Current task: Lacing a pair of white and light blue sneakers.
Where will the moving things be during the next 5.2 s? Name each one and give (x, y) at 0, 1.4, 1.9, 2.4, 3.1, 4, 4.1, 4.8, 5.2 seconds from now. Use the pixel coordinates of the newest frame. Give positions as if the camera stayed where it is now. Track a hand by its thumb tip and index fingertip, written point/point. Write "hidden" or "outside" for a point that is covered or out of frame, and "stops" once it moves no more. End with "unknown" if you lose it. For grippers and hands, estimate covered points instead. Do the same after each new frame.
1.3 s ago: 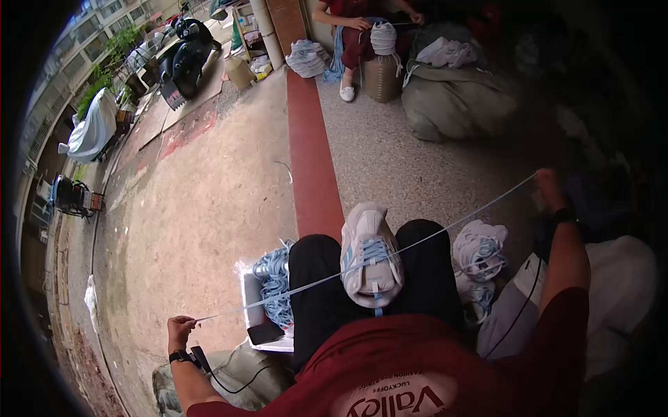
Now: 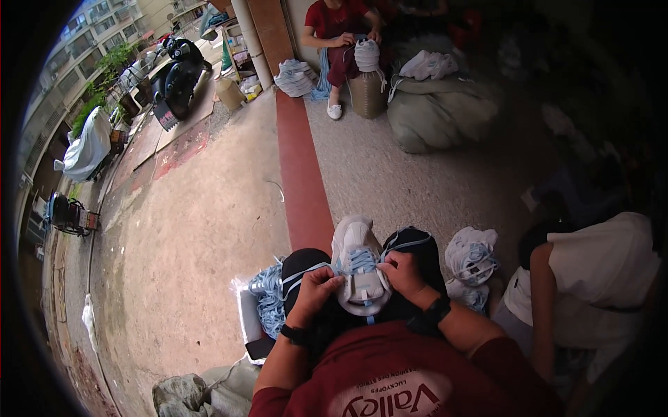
left hand: (342, 278)/(338, 283) (340, 277)/(342, 276) (349, 271)/(345, 269) (346, 279)/(343, 270) (365, 285)/(363, 283) (277, 296)/(274, 300) (262, 302)/(259, 305) (240, 325)/(237, 323) (360, 307)/(359, 306)
right hand: (379, 267)/(383, 266) (361, 282)/(361, 279) (361, 279)/(355, 273) (355, 277)/(357, 276) (418, 266)/(417, 274) (457, 240)/(462, 248) (458, 241)/(462, 247) (473, 241)/(473, 240) (408, 259)/(407, 270)

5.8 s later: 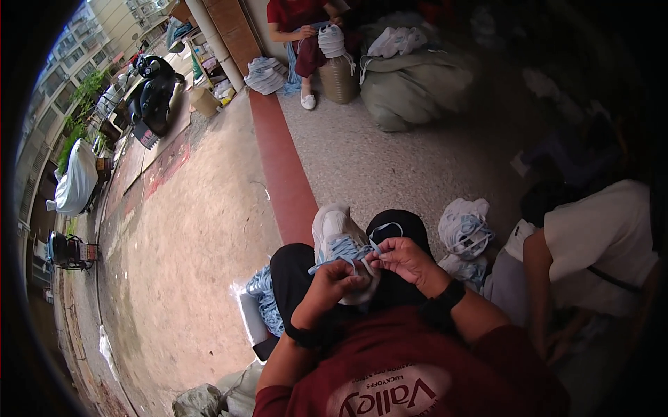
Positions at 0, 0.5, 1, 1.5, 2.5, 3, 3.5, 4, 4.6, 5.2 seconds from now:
left hand: (361, 279)/(354, 280) (358, 280)/(352, 280) (358, 279)/(351, 281) (357, 273)/(355, 269) (336, 283)/(334, 281) (254, 275)/(257, 281) (332, 268)/(335, 266) (334, 270)/(332, 265) (333, 276)/(332, 268) (353, 273)/(349, 270)
right hand: (380, 253)/(376, 251) (371, 249)/(372, 252) (364, 250)/(371, 251) (363, 259)/(374, 257) (376, 260)/(380, 260) (350, 276)/(346, 272) (354, 270)/(345, 266) (355, 271)/(343, 266) (344, 272)/(345, 269) (371, 309)/(373, 313)

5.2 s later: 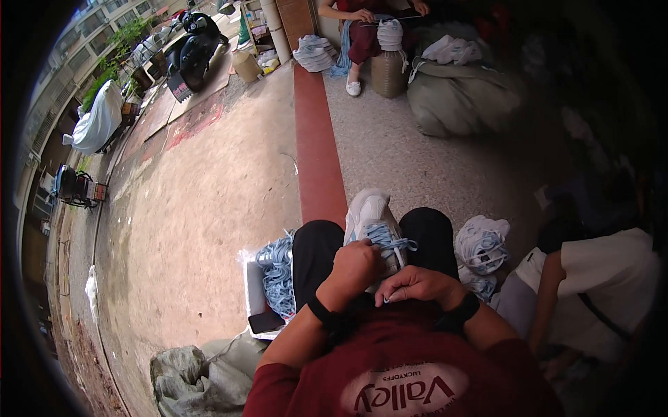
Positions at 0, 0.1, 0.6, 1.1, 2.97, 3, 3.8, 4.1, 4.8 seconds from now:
left hand: (377, 260)/(374, 257) (379, 262)/(374, 259) (293, 268)/(294, 272) (307, 272)/(305, 265) (334, 275)/(334, 278) (337, 274)/(337, 277) (354, 259)/(348, 250) (358, 257)/(355, 251) (352, 251)/(350, 242)
right hand: (394, 298)/(394, 303) (396, 283)/(397, 289) (469, 236)/(472, 244) (435, 250)/(436, 245) (389, 247)/(391, 241) (390, 248)/(392, 242) (405, 245)/(404, 245) (398, 253)/(395, 248) (390, 255)/(388, 248)

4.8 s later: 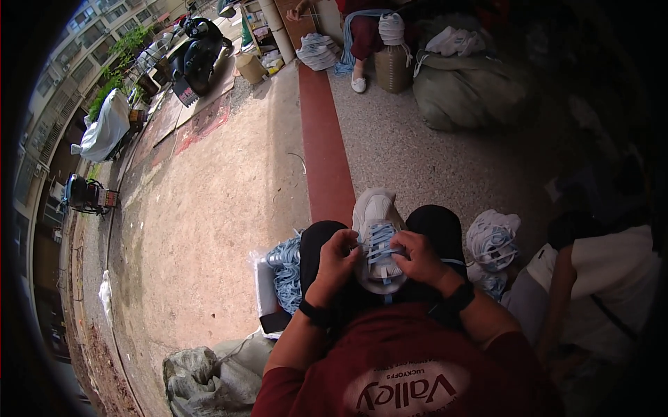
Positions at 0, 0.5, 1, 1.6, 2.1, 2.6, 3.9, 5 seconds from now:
left hand: (359, 251)/(357, 242) (356, 248)/(356, 247) (365, 259)/(364, 255) (362, 260)/(363, 253) (359, 251)/(356, 248) (360, 248)/(352, 252) (364, 254)/(357, 253) (366, 255)/(362, 246)
right hand: (397, 254)/(394, 247) (392, 253)/(398, 251) (392, 257)/(396, 256) (394, 255)/(401, 258) (395, 254)/(402, 259) (402, 253)/(409, 258) (421, 254)/(424, 260) (422, 237)/(423, 234)

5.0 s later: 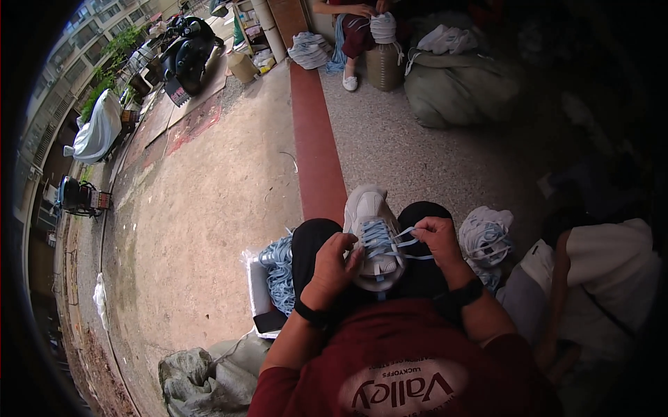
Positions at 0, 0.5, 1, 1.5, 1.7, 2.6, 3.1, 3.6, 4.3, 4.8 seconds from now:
left hand: (359, 252)/(355, 243) (349, 274)/(348, 258) (346, 261)/(345, 255) (328, 258)/(327, 258) (301, 274)/(300, 273) (298, 272)/(298, 282) (349, 256)/(350, 261) (372, 263)/(369, 267) (368, 281)/(364, 281) (352, 256)/(355, 259)
right hand: (415, 234)/(415, 231) (407, 253)/(407, 250) (427, 239)/(426, 230) (462, 224)/(464, 218) (459, 243)/(457, 241) (427, 249)/(432, 250) (402, 245)/(403, 249) (397, 251)/(405, 252) (400, 255)/(405, 255) (373, 262)/(369, 262)

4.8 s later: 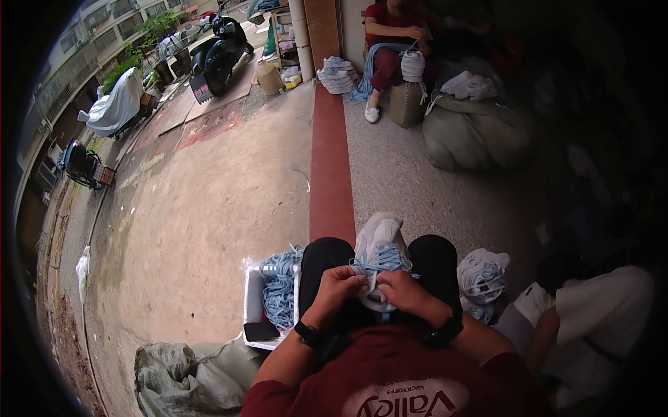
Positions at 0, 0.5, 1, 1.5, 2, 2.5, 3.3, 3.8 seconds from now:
white and light blue sneaker upper: (381, 262) (380, 262) (380, 260) (383, 258) (386, 261) (439, 233) (383, 265) (378, 254)
light blue shoelace: (385, 259) (385, 259) (385, 259) (387, 257) (387, 257) (453, 223) (388, 255) (379, 245)
stack of unlaced white sneaker uppers: hidden hidden hidden hidden hidden (382, 261) (314, 227) (318, 234)
left hand: (364, 276)/(365, 279) (367, 273)/(367, 274) (364, 277)/(360, 279) (354, 283)/(358, 277) (362, 272)/(361, 266) (377, 286)/(374, 279) (313, 248)/(297, 241) (317, 261)/(305, 253)
right hand: (381, 284)/(377, 283) (381, 290)/(374, 287) (374, 288)/(374, 286) (365, 283)/(370, 280) (382, 317)/(383, 312) (438, 256)/(447, 245) (393, 303)/(390, 299) (386, 286)/(377, 281)

